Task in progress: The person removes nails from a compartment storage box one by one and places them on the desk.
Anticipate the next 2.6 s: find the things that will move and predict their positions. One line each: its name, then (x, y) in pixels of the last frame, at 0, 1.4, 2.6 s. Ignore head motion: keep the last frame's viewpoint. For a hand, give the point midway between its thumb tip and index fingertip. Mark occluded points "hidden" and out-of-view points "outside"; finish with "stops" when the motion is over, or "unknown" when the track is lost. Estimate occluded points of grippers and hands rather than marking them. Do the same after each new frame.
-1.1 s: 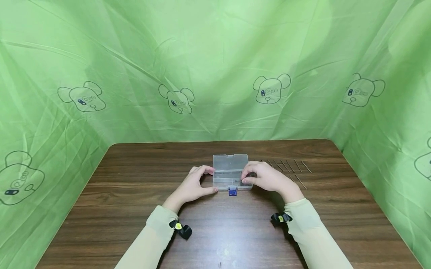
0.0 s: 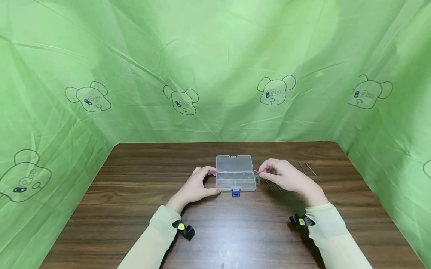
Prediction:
thin metal nail: (259, 173) (313, 182) (314, 184)
right hand: (261, 175) (311, 182) (312, 184)

